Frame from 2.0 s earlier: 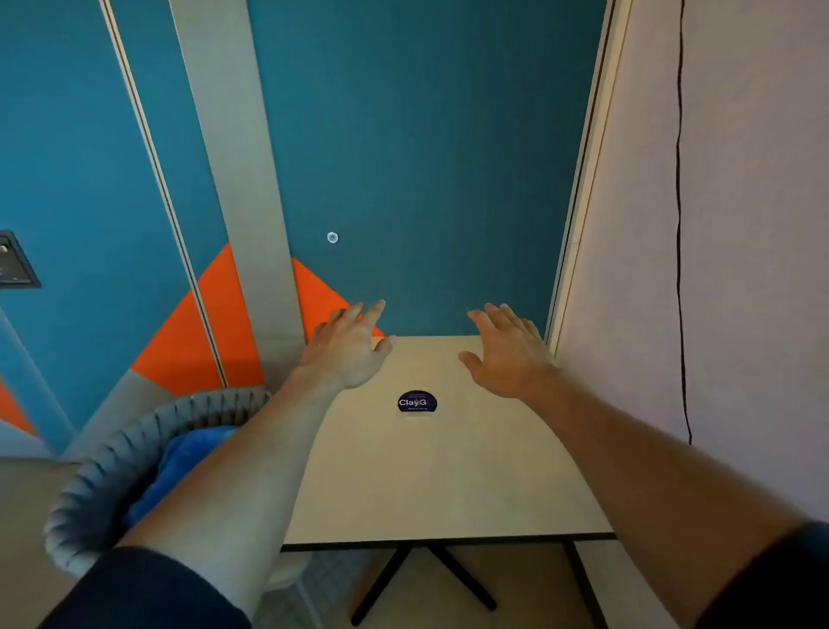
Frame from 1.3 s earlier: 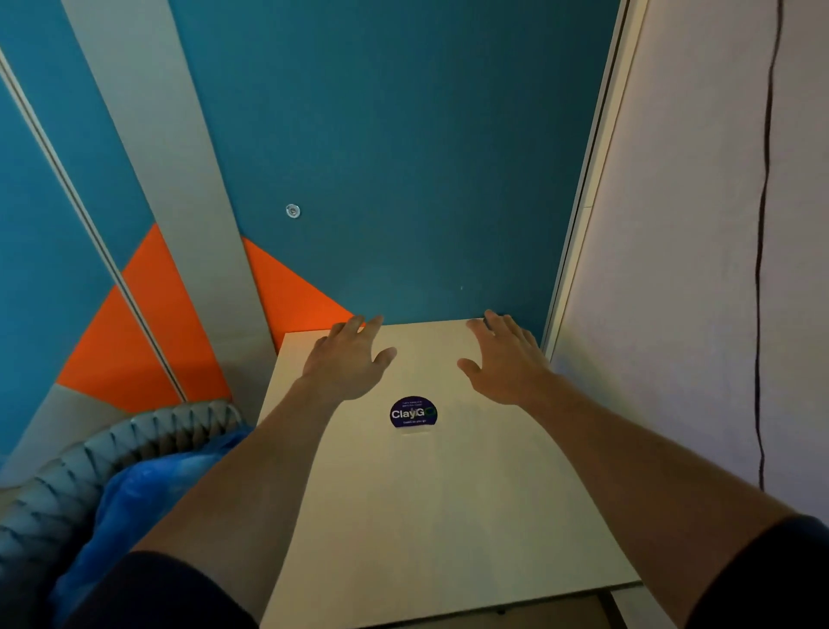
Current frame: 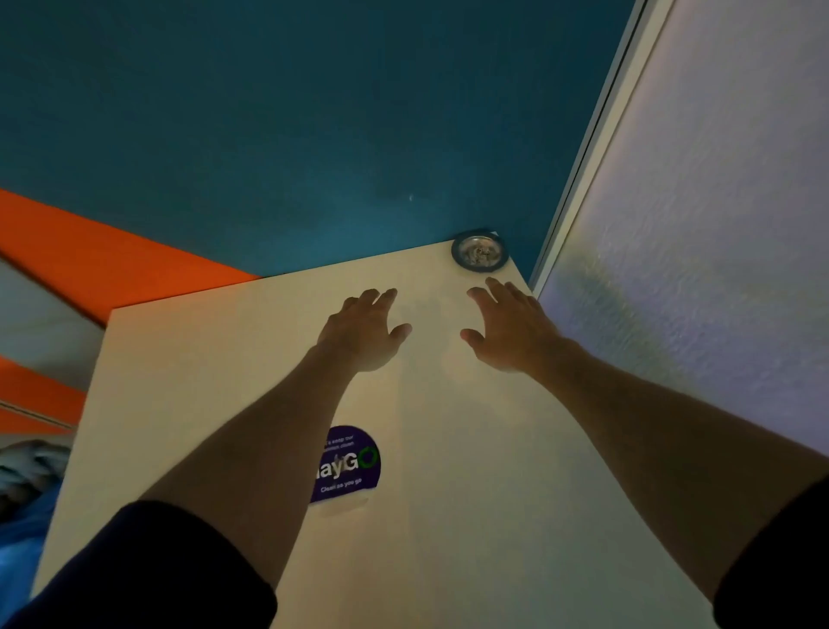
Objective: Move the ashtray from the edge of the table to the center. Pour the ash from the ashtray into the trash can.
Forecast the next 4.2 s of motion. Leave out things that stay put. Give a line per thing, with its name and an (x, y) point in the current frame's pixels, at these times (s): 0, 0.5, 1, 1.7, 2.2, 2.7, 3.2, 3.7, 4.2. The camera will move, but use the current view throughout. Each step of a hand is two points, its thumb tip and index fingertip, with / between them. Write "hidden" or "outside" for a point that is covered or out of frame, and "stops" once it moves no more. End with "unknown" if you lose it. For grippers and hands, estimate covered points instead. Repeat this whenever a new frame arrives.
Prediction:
round metal ashtray: (479, 252) (479, 252) (479, 252) (482, 252) (483, 251) (447, 247) (362, 280) (233, 350) (46, 494)
left hand: (408, 322)/(390, 286) (440, 307)/(423, 277) (459, 305)/(449, 272) (461, 304)/(449, 273) (458, 287)/(439, 273) (406, 256)/(407, 267) (321, 287)/(331, 290) (191, 363)/(200, 365) outside
right hand: (459, 331)/(470, 287) (472, 297)/(482, 269) (501, 261)/(517, 262) (500, 262)/(500, 265) (498, 262)/(500, 262) (472, 258)/(469, 255) (400, 280)/(391, 277) (284, 342)/(274, 341) (115, 469)/(105, 467)

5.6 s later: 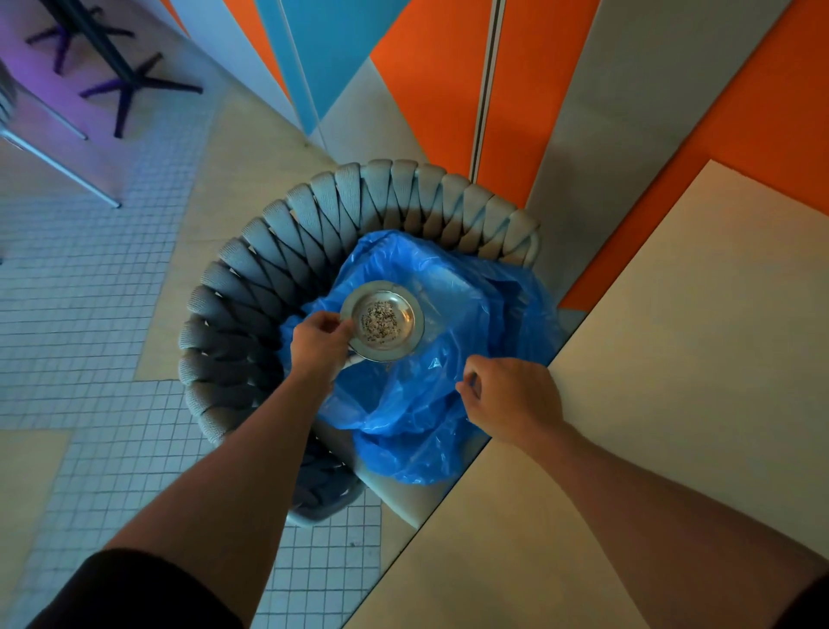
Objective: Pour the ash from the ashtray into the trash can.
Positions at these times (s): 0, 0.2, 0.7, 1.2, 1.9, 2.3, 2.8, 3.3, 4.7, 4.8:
left hand: (354, 322)/(352, 326) (352, 327)/(347, 327) (354, 318)/(353, 319) (355, 316)/(355, 317) (365, 319)/(363, 324) (368, 325)/(368, 332) (371, 324)/(369, 333) (373, 321)/(370, 333) (370, 328)/(370, 335) (361, 327)/(361, 330)

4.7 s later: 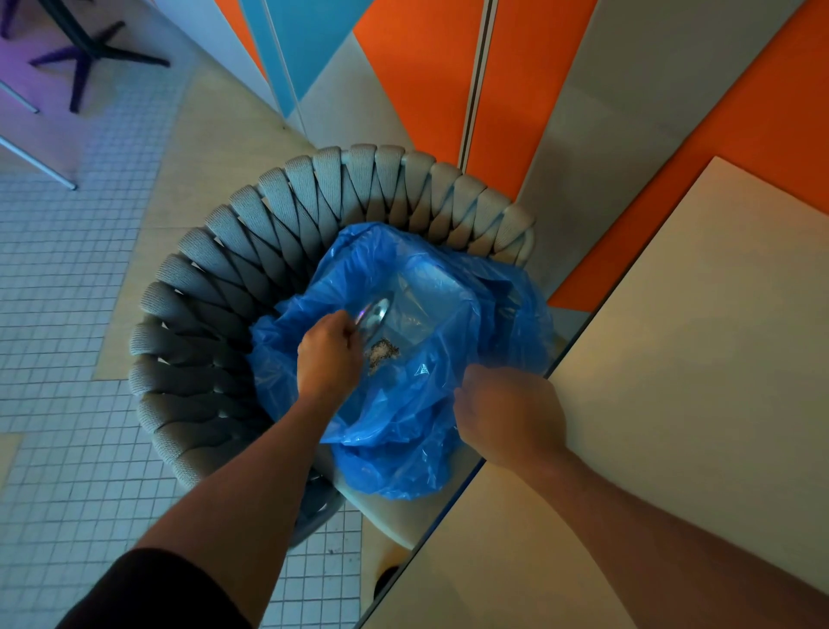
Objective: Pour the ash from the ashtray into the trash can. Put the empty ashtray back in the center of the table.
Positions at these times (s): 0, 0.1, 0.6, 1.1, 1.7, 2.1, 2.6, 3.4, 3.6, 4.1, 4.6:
round metal ashtray: (372, 319) (362, 315) (360, 313) (383, 307) (384, 318) (382, 331) (365, 326) (403, 344) (431, 352) (564, 457) outside
left hand: (352, 332)/(352, 340) (341, 330)/(341, 335) (341, 328)/(340, 331) (362, 328)/(364, 322) (361, 333)/(367, 326) (365, 347)/(372, 346) (354, 334)/(355, 343) (358, 340)/(360, 339) (380, 347)/(384, 345) (503, 431)/(516, 435) outside/(686, 626)
right hand: (455, 388)/(470, 396) (455, 388)/(470, 396) (454, 388)/(469, 396) (456, 388)/(472, 397) (456, 388)/(473, 399) (456, 388)/(471, 399) (455, 387)/(470, 396) (459, 373)/(471, 359) (485, 357)/(497, 335) (623, 480)/(625, 458) outside

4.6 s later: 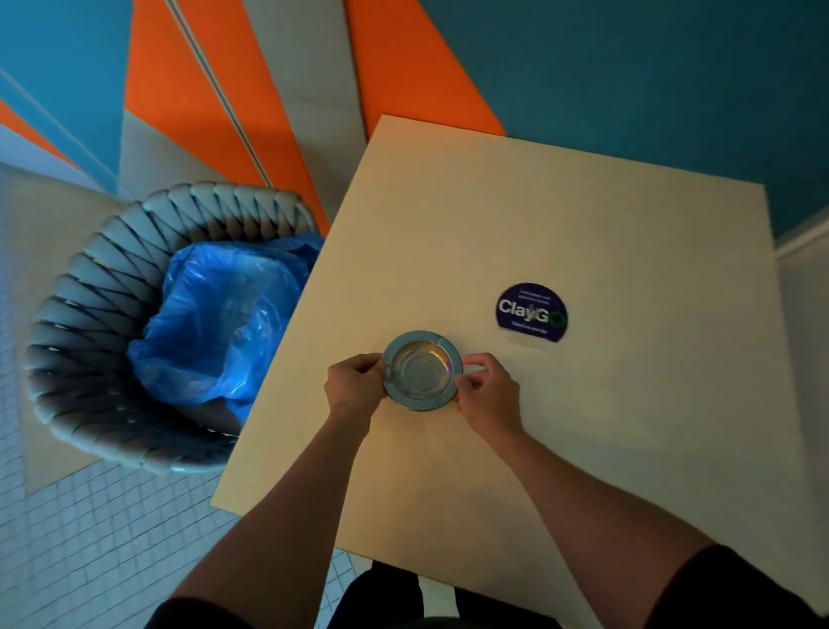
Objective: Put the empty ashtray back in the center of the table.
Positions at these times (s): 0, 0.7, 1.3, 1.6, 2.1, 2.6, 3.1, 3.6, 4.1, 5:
round metal ashtray: (422, 371) (516, 455) (527, 461) (527, 461) (525, 458) (522, 452) (521, 450) (521, 434) (531, 363) (539, 311)
left hand: (382, 366)/(386, 360) (475, 438)/(479, 432) (499, 493)/(493, 501) (495, 422)/(485, 425) (488, 450)/(483, 451) (479, 433)/(477, 436) (482, 434)/(479, 435) (481, 429)/(484, 427) (495, 355)/(496, 351) (502, 303)/(508, 301)
right hand: (460, 377)/(460, 364) (558, 477)/(559, 467) (564, 440)/(564, 436) (577, 460)/(578, 463) (569, 449)/(566, 447) (568, 447)/(566, 444) (567, 457)/(563, 454) (563, 451)/(556, 452) (570, 378)/(563, 376) (575, 323)/(569, 324)

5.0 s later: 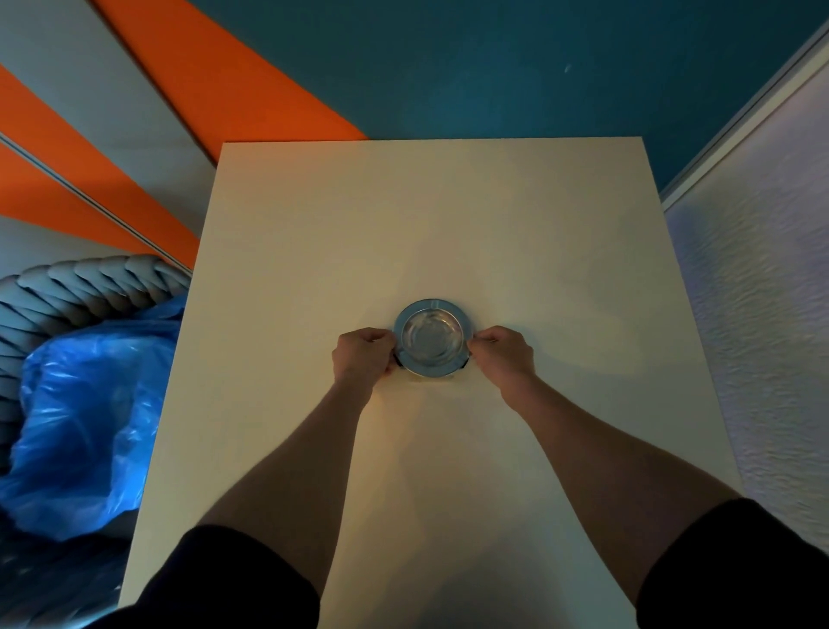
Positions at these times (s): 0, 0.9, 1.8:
left hand: (391, 340)/(396, 338) (391, 348)/(395, 344) (384, 360)/(367, 326)
right hand: (472, 341)/(467, 343) (474, 344)/(467, 342) (478, 364)/(486, 333)

